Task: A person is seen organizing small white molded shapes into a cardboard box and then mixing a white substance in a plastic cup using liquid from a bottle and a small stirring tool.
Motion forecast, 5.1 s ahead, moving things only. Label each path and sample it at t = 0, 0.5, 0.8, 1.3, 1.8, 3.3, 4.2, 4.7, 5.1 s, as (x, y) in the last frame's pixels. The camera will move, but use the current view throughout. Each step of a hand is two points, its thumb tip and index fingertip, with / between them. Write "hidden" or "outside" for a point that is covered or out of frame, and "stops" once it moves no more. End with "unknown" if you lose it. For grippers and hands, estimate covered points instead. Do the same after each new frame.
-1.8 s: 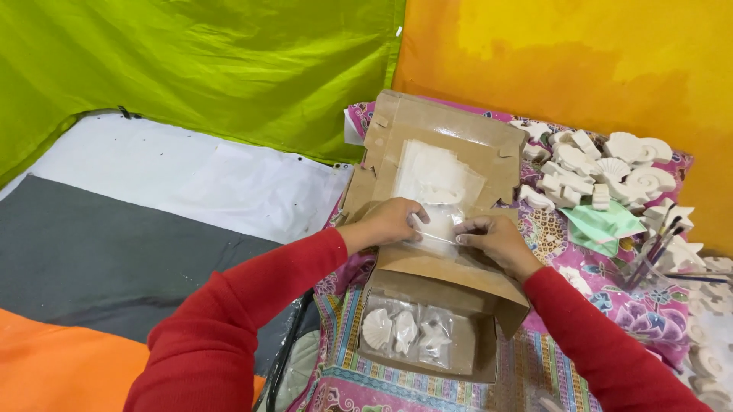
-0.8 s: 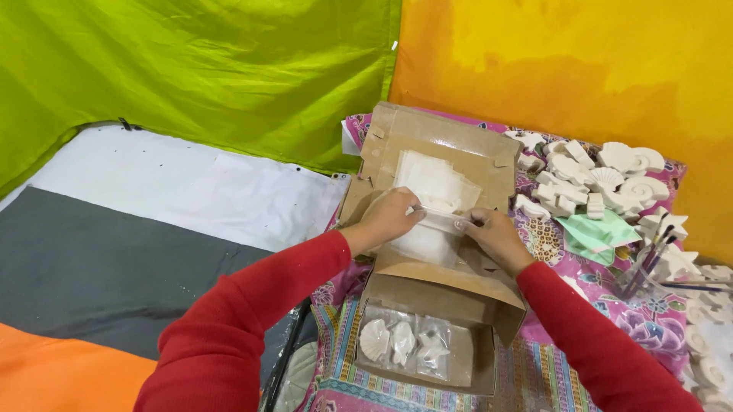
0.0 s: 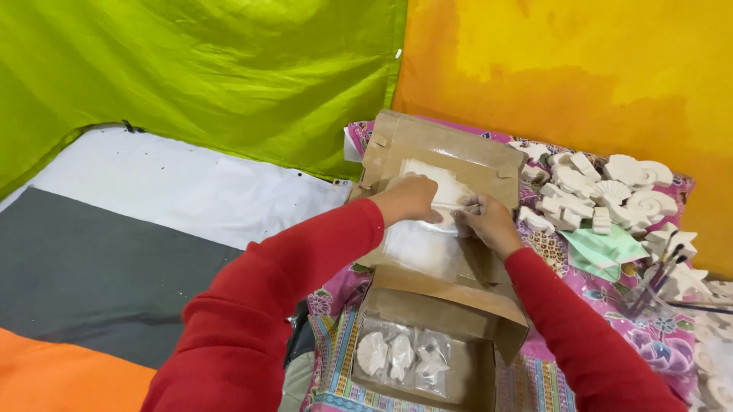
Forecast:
white molded shape in a clear bag: (449, 208) (450, 220) (449, 222) (455, 221) (477, 346) hidden (470, 389) stops
left hand: (440, 218)/(424, 198) (429, 235)/(436, 211) (431, 238)/(438, 213) (432, 224)/(449, 208) (493, 359)/(481, 358) (373, 371)/(376, 373) (367, 360)/(363, 349) (361, 364)/(360, 348) (357, 369)/(363, 357)
right hand: (454, 215)/(465, 207) (452, 225)/(458, 220) (448, 231)/(453, 219) (455, 238)/(454, 214) (499, 339)/(478, 302) (435, 382)/(429, 361) (679, 276)/(693, 290) unknown

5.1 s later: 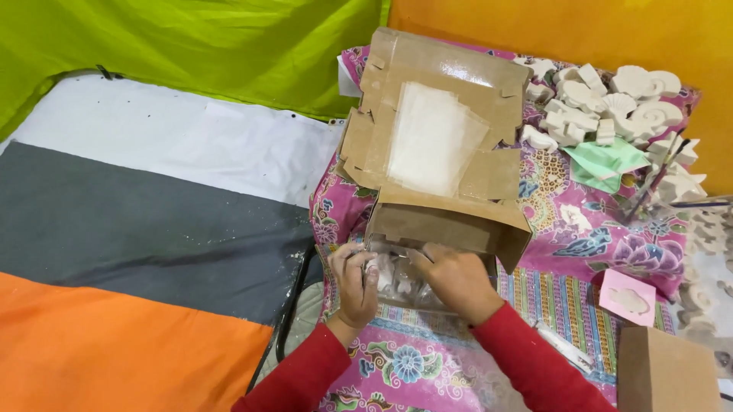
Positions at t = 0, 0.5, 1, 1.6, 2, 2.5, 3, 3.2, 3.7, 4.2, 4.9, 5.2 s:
thin dark blue paintbrush: (401, 247) (439, 252) stops
right hand: (427, 254)/(421, 259) (530, 208)/(529, 197) (700, 186)/(703, 189) (675, 171)/(684, 186) (683, 176)/(689, 189) (679, 170)/(685, 181) (692, 177)/(701, 186) (701, 174)/(708, 178) (719, 168)/(723, 171) (649, 183)/(651, 184) (450, 256)/(447, 267) (444, 255)/(442, 262)

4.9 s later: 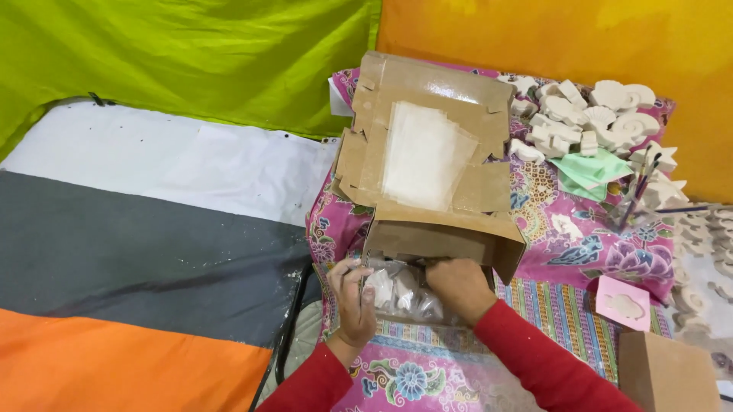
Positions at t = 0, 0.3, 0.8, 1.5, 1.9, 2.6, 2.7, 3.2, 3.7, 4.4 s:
small cardboard box with lid: (435, 265) (435, 265) (435, 265) (437, 304) (436, 310) (431, 308) (430, 306) (424, 300) (426, 307) (429, 308)
left hand: (370, 286)/(375, 274) (372, 286)/(377, 274) (357, 256)/(338, 227) (357, 288)/(378, 246) (355, 327)/(380, 295) (385, 299)/(377, 264) (383, 301)/(367, 267) (371, 316)/(390, 288) (362, 316)/(380, 289) (360, 320)/(377, 300)
right hand: (445, 276)/(443, 287) (440, 275)/(438, 283) (513, 261)/(541, 224) (515, 320)/(510, 278) (505, 356)/(499, 316) (483, 315)/(486, 283) (482, 313)/(487, 282) (463, 342)/(464, 294) (475, 337)/(483, 301) (480, 344)/(476, 311)

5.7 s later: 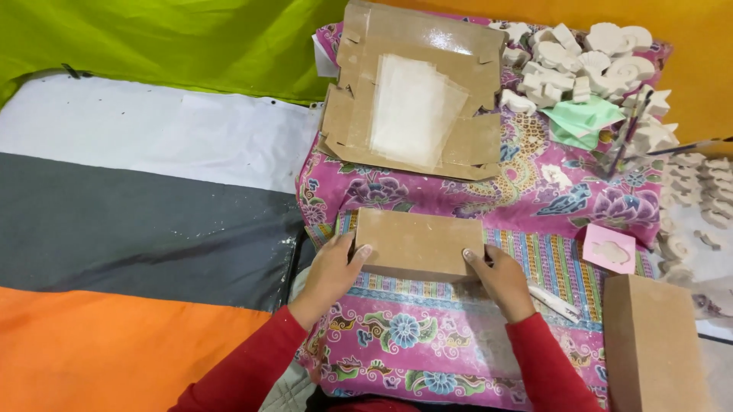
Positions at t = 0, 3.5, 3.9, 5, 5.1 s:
small cardboard box with lid: (418, 244) (660, 284) stops
stack of clear plastic bags: (415, 111) (415, 111) (415, 111) (418, 94) (421, 93)
left hand: (364, 252)/(356, 237) (392, 243)/(392, 230) (412, 266)/(422, 259) (399, 110)/(392, 102) (396, 118)/(390, 91)

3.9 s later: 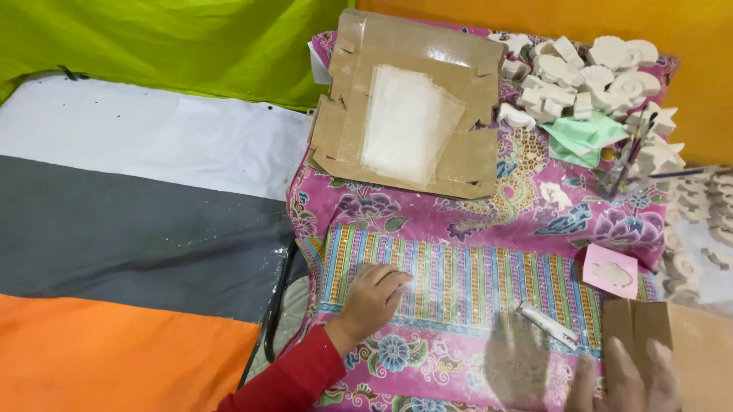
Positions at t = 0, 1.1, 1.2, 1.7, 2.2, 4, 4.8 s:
stack of clear plastic bags: (409, 124) (412, 101) (414, 99) (403, 109) (413, 123) stops
clear plastic bottle with white cap: hidden hidden hidden hidden outside outside (598, 247)
left hand: (399, 285)/(410, 279) (391, 118)/(384, 110) (388, 127)/(381, 97) (403, 130)/(393, 96) (422, 314)/(429, 309) (493, 338)/(504, 336) (469, 332)/(479, 325)
right hand: (592, 367)/(615, 345) (411, 139)/(420, 133) (418, 138)/(423, 126) (439, 146)/(435, 142) (690, 289)/(674, 272) outside (629, 235)/(651, 203)

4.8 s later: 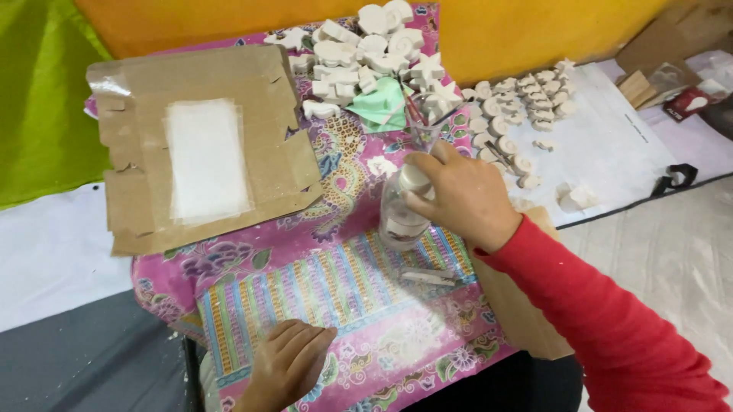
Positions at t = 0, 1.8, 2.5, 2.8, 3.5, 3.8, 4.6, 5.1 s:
clear plastic cup with white powder: (578, 195) (497, 283) (292, 265) (282, 267) (278, 263) (278, 263) (302, 254) (297, 268)
clear plastic cup with residue: (522, 208) (522, 208) (522, 208) (522, 208) (584, 179) (634, 217) (343, 245) (321, 253)
left hand: (328, 342)/(330, 332) (406, 354)/(388, 296) (317, 279)/(277, 253) (326, 258)/(300, 235) unknown
right hand: (410, 190)/(413, 156) (513, 321)/(498, 306) (412, 279)/(408, 256) (584, 166)/(583, 169) (599, 200)/(597, 194) (647, 250)/(655, 245) (359, 267)/(361, 268) (344, 285)/(347, 258)

